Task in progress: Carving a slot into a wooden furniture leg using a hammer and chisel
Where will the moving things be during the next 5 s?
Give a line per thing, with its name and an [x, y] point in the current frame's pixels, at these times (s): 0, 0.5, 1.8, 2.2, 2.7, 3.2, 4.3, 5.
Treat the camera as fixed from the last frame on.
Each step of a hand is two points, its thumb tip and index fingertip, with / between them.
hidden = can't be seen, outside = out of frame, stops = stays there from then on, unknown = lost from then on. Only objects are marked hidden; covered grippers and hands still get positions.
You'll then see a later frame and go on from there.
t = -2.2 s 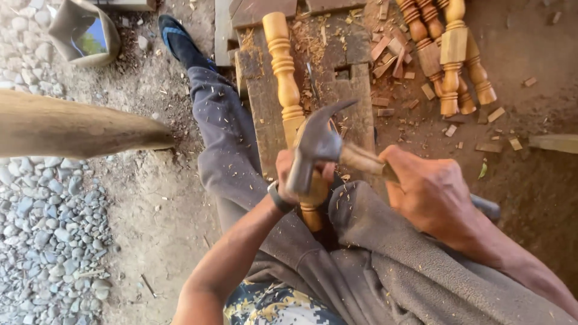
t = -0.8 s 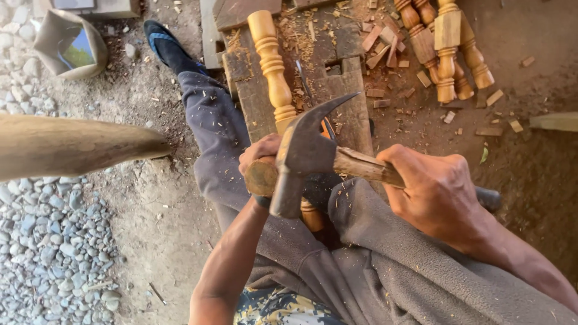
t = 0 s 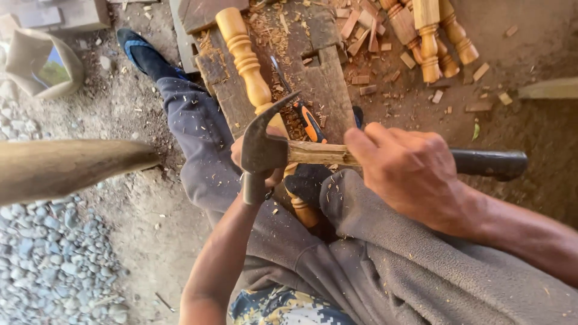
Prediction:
claw hammer: [321, 153] [486, 78] [398, 111] [423, 123] [423, 133] [422, 135] [411, 136] [327, 158]
wide chisel with wooden handle: [292, 130] [299, 124] [296, 60] stops
narrow chisel with orange and black handle: [300, 107] hidden [306, 146] [258, 174] [233, 123] [241, 114] [232, 136] hidden
left hand: [319, 193]/[310, 193] [349, 146]/[340, 149] [299, 147]/[304, 131] [271, 172]/[285, 161] [244, 120]/[238, 113] [225, 110]/[228, 80] [233, 124]/[233, 128] [296, 155]/[291, 155]
right hand: [364, 142]/[361, 143] [422, 124]/[438, 107] [401, 145]/[413, 149] [406, 155]/[427, 160] [398, 159]/[428, 166] [396, 164]/[428, 165] [408, 157]/[421, 155] [376, 154]/[374, 155]

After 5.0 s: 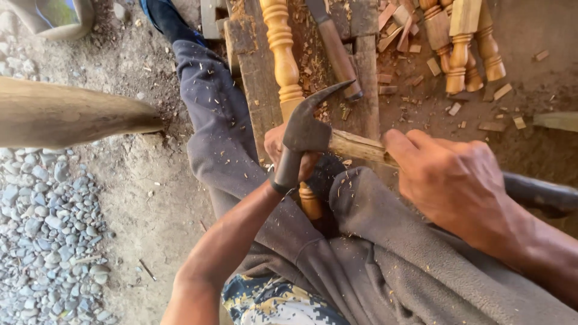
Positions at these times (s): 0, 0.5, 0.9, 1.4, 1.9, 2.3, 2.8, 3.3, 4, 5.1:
claw hammer: [352, 147] [374, 158] [361, 146] [376, 138] [386, 130] [383, 133] [392, 134] [394, 140] [402, 130] [416, 143]
narrow chisel with orange and black handle: hidden hidden [295, 116] [315, 190] [294, 134] [307, 115] [320, 128] [310, 141] [318, 121] [325, 190]
left hand: [321, 140]/[315, 140] [320, 141]/[314, 140] [305, 128]/[312, 119] [330, 211]/[327, 205] [323, 146]/[313, 148] [329, 131]/[322, 130] [345, 147]/[342, 144] [330, 159]/[316, 155] [336, 125]/[329, 127] [351, 216]/[350, 214]
right hand: [406, 149]/[403, 149] [412, 149]/[419, 154] [393, 167]/[393, 158] [401, 167]/[405, 156] [402, 166]/[410, 158] [401, 169]/[408, 159] [406, 166]/[416, 162] [432, 160]/[427, 150] [411, 167]/[422, 166] [418, 173]/[430, 170]

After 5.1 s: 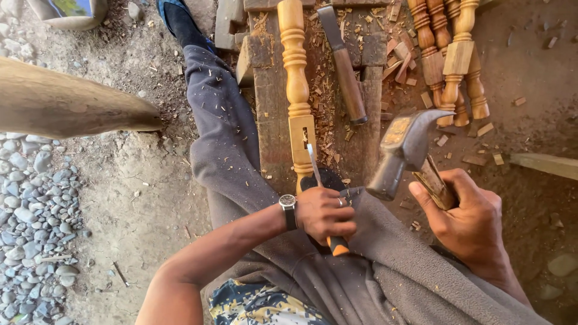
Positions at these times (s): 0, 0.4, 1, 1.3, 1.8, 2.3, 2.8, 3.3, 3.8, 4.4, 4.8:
claw hammer: [417, 162] [418, 173] [375, 233] [376, 241] [353, 222] [348, 198] [363, 182] [362, 178] [351, 199] [356, 237] [358, 240]
narrow chisel with orange and black handle: [323, 200] [320, 200] [313, 187] [313, 187] [301, 186] [297, 143] [314, 137] [314, 133] [298, 146] [311, 194] [309, 195]
left hand: [347, 229]/[347, 226] [355, 243]/[331, 223] [337, 212]/[322, 206] [337, 217]/[326, 209] [313, 196]/[316, 172] [290, 163]/[289, 142] [314, 187]/[302, 133] [313, 190]/[301, 134] [314, 179]/[318, 166] [328, 215]/[319, 211] [332, 214]/[319, 208]
right hand: [417, 190]/[429, 188] [415, 196]/[432, 198] [375, 239]/[402, 222] [383, 237]/[394, 222] [350, 230]/[377, 213] [346, 211]/[372, 198] [350, 209]/[376, 201] [361, 190]/[384, 186] [346, 195]/[365, 198] [364, 228]/[382, 233] [364, 238]/[380, 229]

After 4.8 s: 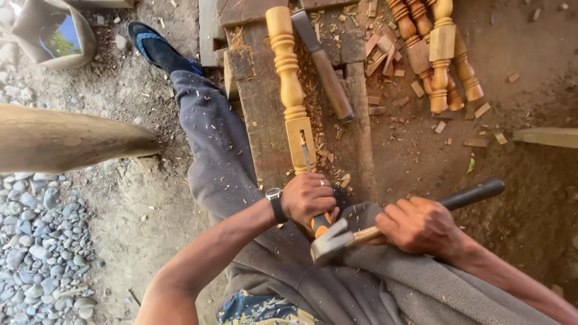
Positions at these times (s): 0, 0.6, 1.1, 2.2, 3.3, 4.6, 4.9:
claw hammer: [368, 235] [368, 234] [376, 248] [383, 271] [371, 247] [365, 247] [364, 233]
narrow chisel with orange and black handle: [313, 194] [307, 196] [317, 206] [318, 200] [315, 195] stops
left hand: [339, 211]/[325, 206] [327, 222]/[319, 218] [342, 229]/[330, 226] [342, 217]/[331, 215] [340, 213]/[328, 212] [333, 209]/[324, 209] [330, 209]/[323, 208]
right hand: [375, 232]/[390, 222] [371, 236]/[388, 220] [380, 246]/[392, 226] [392, 246]/[397, 238] [387, 231]/[395, 229] [373, 234]/[382, 229] [373, 227]/[385, 225]

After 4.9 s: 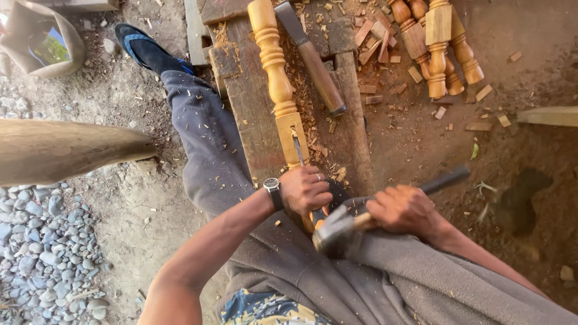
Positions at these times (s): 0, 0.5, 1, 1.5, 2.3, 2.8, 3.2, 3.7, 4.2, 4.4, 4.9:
claw hammer: [363, 221] [375, 232] [380, 243] [379, 251] [355, 236] [366, 233] [367, 246] [368, 232] [368, 232] [369, 233] [348, 147]
narrow chisel with orange and black handle: [307, 183] [309, 185] [297, 195] [311, 188] [306, 182] [307, 182] [287, 175] [265, 165] [254, 112] [298, 136] [291, 106]
left hand: [326, 199]/[320, 198] [333, 200]/[323, 190] [325, 218]/[314, 214] [333, 209]/[322, 205] [323, 201]/[317, 201] [332, 202]/[323, 196] [319, 194]/[311, 184] [292, 167]/[286, 163] [292, 113]/[281, 123] [323, 132]/[312, 137] [327, 136]/[316, 140]
right hand: [372, 215]/[384, 213] [384, 212]/[392, 209] [387, 223]/[392, 219] [383, 236]/[389, 223] [356, 229]/[370, 217] [365, 233]/[376, 213] [373, 236]/[379, 218] [374, 226]/[380, 211] [377, 219]/[379, 211] [377, 219]/[380, 209] [362, 167]/[383, 165]

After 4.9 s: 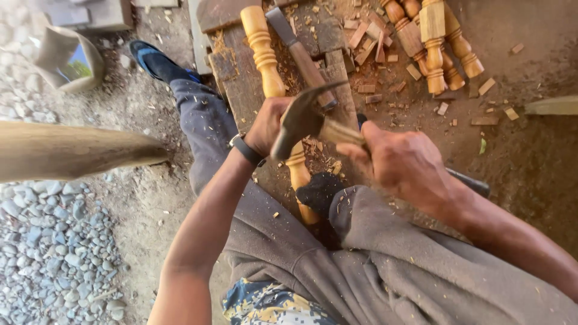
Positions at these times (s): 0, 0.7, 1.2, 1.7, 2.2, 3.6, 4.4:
claw hammer: [339, 134] [340, 126] [363, 117] [363, 69] [360, 70] [315, 45] [304, 40]
narrow chisel with orange and black handle: [286, 100] [277, 65] [272, 75] [258, 76] [260, 79] [278, 104] [285, 102]
left hand: [319, 124]/[308, 129] [297, 58]/[286, 68] [289, 80]/[297, 58] [278, 68]/[268, 55] [281, 71]/[272, 66] [288, 79]/[292, 85] [298, 81]/[293, 76]
right hand: [351, 151]/[375, 151] [351, 150]/[364, 162] [367, 142]/[380, 151] [361, 103]/[380, 112] [355, 104]/[370, 113] [354, 34]/[345, 32] [341, 47]/[347, 46]

